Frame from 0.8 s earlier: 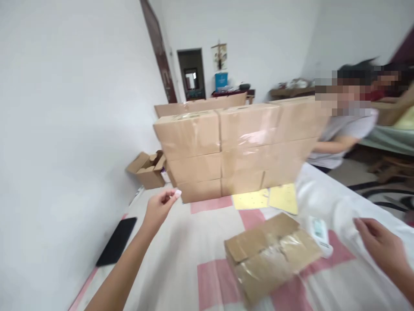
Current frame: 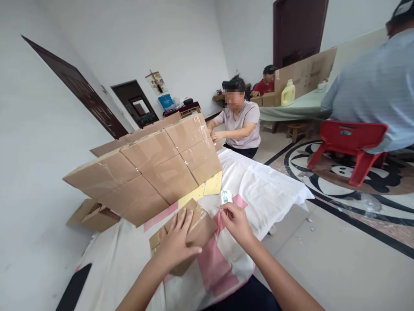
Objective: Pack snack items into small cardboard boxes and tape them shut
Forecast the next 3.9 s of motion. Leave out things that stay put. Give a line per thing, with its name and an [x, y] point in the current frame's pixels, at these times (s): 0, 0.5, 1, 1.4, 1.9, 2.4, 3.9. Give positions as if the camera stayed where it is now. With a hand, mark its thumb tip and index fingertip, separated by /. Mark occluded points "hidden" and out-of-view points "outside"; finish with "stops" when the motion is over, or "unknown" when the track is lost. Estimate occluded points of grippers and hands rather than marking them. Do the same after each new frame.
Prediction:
small taped cardboard box: [184, 235] [179, 243] [177, 241] [172, 244] [172, 245] [168, 248] [246, 155]
small white label sticker: [220, 210] [206, 225] [203, 226] [199, 242] [199, 245] [197, 253] hidden
left hand: [194, 243]/[191, 210] [184, 254]/[188, 226] [184, 254]/[188, 227] [197, 255]/[183, 244] [199, 247]/[183, 244] [198, 252]/[180, 245] [250, 163]/[248, 158]
right hand: [221, 211]/[218, 215] [209, 227]/[206, 229] [209, 234]/[201, 233] [209, 242]/[202, 235] [199, 240]/[200, 235] [195, 249]/[196, 231] [261, 174]/[265, 168]

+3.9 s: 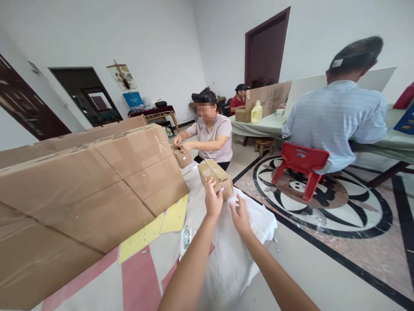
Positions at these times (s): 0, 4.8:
left hand: [219, 189]/[216, 183] outside/[88, 300]
right hand: [231, 203]/[235, 194] outside

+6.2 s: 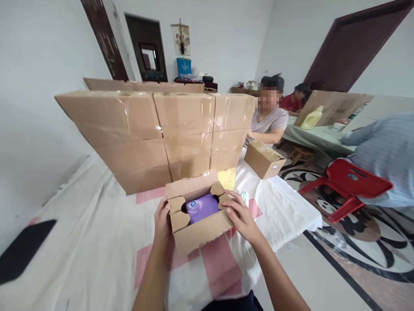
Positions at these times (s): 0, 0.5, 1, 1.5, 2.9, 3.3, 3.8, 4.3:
left hand: [172, 204]/[175, 198] [165, 207]/[173, 210] [176, 215]/[174, 213] [174, 210]/[176, 208] [248, 209]/[245, 208] [246, 199]/[245, 205] [245, 207]/[244, 214] [243, 213]/[242, 218]
right hand: [228, 209]/[220, 204] [227, 201]/[229, 184] [223, 201]/[221, 185] [262, 202]/[259, 194] [247, 204]/[246, 192] stops

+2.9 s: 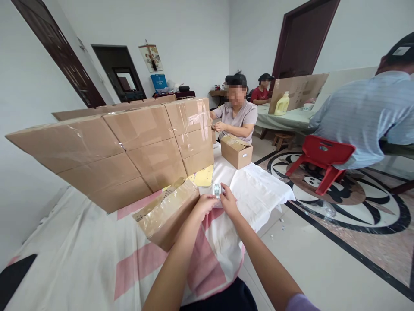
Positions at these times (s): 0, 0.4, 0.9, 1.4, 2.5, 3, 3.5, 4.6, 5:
strip of clear tape: hidden hidden hidden hidden [209, 208] [203, 213] [185, 196] [164, 199] [163, 199]
left hand: [219, 198]/[218, 199] [218, 190]/[217, 195] [217, 198]/[216, 203] [217, 203]/[216, 208] [213, 213]/[216, 216] [202, 214]/[206, 216] [170, 218]/[166, 205] [165, 218]/[161, 204] [165, 220]/[163, 206]
right hand: [221, 195]/[220, 184] [220, 194]/[219, 183] [220, 194]/[219, 182] [220, 193]/[220, 182] [223, 192]/[221, 185] [205, 216]/[201, 214] [189, 198]/[191, 201] [166, 198]/[167, 201] [166, 199]/[168, 201]

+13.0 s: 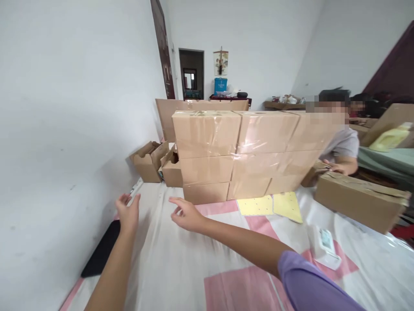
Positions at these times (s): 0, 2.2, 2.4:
open brown cardboard box: [149, 162] [257, 226] [255, 230]
shiny snack packet: hidden [246, 279] [247, 293]
left hand: [138, 195]/[125, 195] [243, 221]/[239, 224] [238, 223]/[234, 220]
right hand: [172, 218]/[166, 202] [256, 293]/[253, 264] outside/[260, 290]

